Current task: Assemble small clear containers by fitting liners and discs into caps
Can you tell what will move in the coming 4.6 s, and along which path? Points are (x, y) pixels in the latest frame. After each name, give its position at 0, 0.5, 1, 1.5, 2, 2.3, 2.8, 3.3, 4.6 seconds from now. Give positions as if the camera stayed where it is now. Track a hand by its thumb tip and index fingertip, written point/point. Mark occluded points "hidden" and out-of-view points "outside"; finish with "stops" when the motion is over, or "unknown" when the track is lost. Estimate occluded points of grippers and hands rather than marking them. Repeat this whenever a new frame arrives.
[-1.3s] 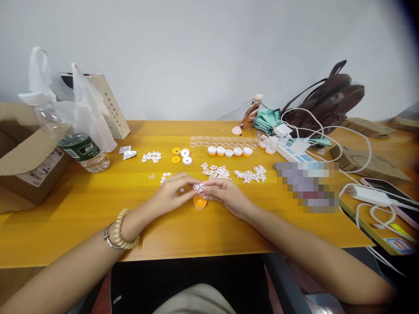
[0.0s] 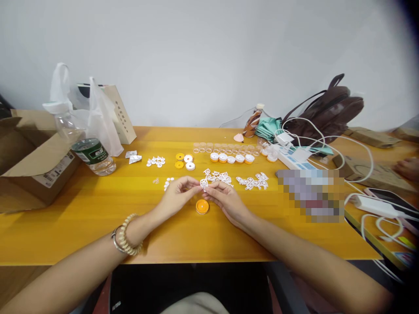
white plastic lattice assembly: (204, 184) (203, 187) (202, 193) (200, 190) (215, 185) (218, 183) (218, 182) (209, 184) (206, 184)
flat white lattice piece: hidden hidden hidden hidden hidden (209, 176) (208, 171) (192, 182) (196, 186)
left hand: (202, 188)/(201, 187) (202, 189)/(200, 192) (200, 190)/(197, 196) (201, 192)/(202, 188) (197, 178)/(199, 179) (210, 179)/(212, 176) (204, 175)/(205, 176) (194, 185)/(187, 184) (199, 192)/(196, 184)
right hand: (207, 189)/(208, 190) (205, 192)/(206, 193) (205, 197)/(206, 197) (204, 200)/(207, 192) (216, 185)/(219, 184) (226, 176)/(228, 177) (224, 178)/(225, 179) (212, 188)/(215, 186) (211, 190)/(213, 187)

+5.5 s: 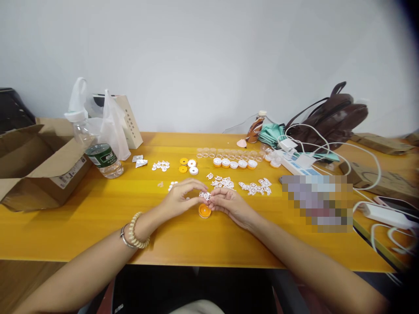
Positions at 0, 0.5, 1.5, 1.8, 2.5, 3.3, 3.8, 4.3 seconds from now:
left hand: (205, 199)/(206, 192) (203, 197)/(204, 192) (206, 192)/(207, 183) (206, 193)/(207, 188) (205, 198)/(207, 197) (206, 201)/(206, 201) (205, 202)/(206, 200) (199, 158)/(200, 152)
right hand: (211, 199)/(211, 196) (211, 198)/(213, 196) (208, 197)/(210, 198) (207, 198)/(210, 199) (205, 209)/(207, 201) (205, 208)/(205, 201) (205, 209)/(203, 202) (206, 212)/(207, 203)

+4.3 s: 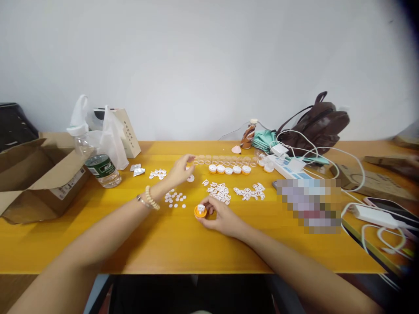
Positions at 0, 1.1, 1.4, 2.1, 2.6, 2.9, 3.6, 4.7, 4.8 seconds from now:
small clear plastic dome: (196, 159) (195, 197) (196, 200) (195, 201) stops
left hand: (194, 166)/(195, 160) (194, 196)/(191, 189) (197, 201)/(193, 193) (195, 204)/(202, 194) (194, 203)/(201, 194) (195, 204)/(199, 194) (194, 202)/(200, 198) (195, 207)/(200, 197) (195, 208)/(202, 196)

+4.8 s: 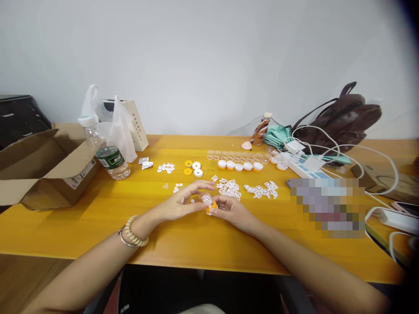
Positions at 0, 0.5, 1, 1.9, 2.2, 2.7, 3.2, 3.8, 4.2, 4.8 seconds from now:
round orange base with clear rim: (211, 208) (212, 208) (212, 207) (213, 204) (212, 205) (212, 201) (214, 202) (213, 203) (239, 186) (294, 171)
white plastic lattice assembly: (208, 201) (209, 202) (208, 200) (211, 197) (210, 198) (208, 196) (209, 196) (212, 198) (243, 179) (297, 166)
small clear plastic dome: (207, 200) (208, 200) (208, 198) (210, 195) (209, 196) (207, 194) (208, 195) (211, 198) (245, 178) (301, 165)
left hand: (207, 204)/(214, 192) (207, 203)/(211, 190) (207, 201)/(209, 183) (210, 207)/(215, 193) (211, 209)/(216, 200) (214, 204)/(211, 197) (215, 206)/(216, 197) (214, 208)/(223, 192) (213, 209)/(220, 184) (211, 210)/(221, 195)
right hand: (209, 212)/(205, 206) (210, 210)/(206, 205) (210, 210)/(206, 204) (213, 207)/(206, 204) (215, 207)/(206, 207) (213, 204)/(206, 207) (219, 200)/(212, 209) (213, 204)/(208, 200) (243, 176)/(238, 178) (290, 168)/(297, 166)

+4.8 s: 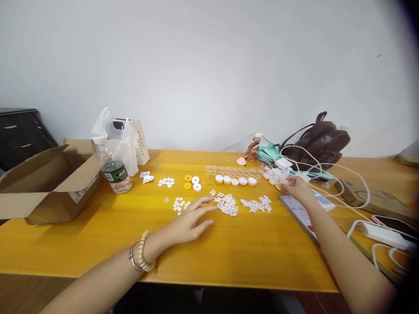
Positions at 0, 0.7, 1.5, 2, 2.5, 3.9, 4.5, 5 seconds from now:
small white disc with peg: hidden hidden hidden hidden hidden (200, 210) (203, 220) (203, 220)
left hand: (210, 223)/(219, 209) (209, 221)/(219, 208) (206, 220)/(216, 210) (207, 221)/(217, 211) (205, 218)/(215, 207) (198, 208)/(198, 209) (186, 190)/(185, 188) (189, 190)/(188, 191)
right hand: (280, 183)/(286, 181) (263, 173)/(261, 167) (203, 164)/(202, 159) (200, 168)/(201, 164) (255, 169)/(250, 163) (241, 183)/(238, 179) stops

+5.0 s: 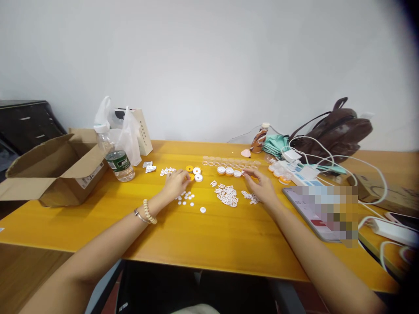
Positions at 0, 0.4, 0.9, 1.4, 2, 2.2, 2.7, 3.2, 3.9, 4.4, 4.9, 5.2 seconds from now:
small white disc with peg: (203, 209) (203, 209) (203, 208) (202, 201) (202, 202) (203, 203) (205, 196) hidden hidden hidden hidden (206, 200)
orange disc with center hole: (191, 176) (202, 205) (202, 204) (200, 197) (202, 201) (203, 204) stops
tiny metal spring: hidden hidden hidden hidden (169, 188) (169, 187) (182, 193) (207, 197) (209, 197) (207, 199) (207, 201) hidden
left hand: (190, 180)/(190, 181) (201, 209)/(202, 205) (176, 183)/(178, 182) (166, 188)/(166, 188) (167, 188)/(166, 189) (168, 187)/(166, 189) (179, 193)/(179, 194) (205, 198)/(205, 199) (205, 200)/(209, 197) (205, 200)/(207, 200) (206, 201)/(207, 201) (203, 204)/(206, 198)
right hand: (245, 174)/(242, 171) (219, 194)/(215, 190) (204, 216)/(204, 202) (207, 204)/(203, 197) (207, 204)/(205, 196) (205, 210)/(204, 201) (211, 194)/(210, 190) (210, 198)/(209, 200) (210, 197)/(209, 202) (211, 206)/(207, 197) stops

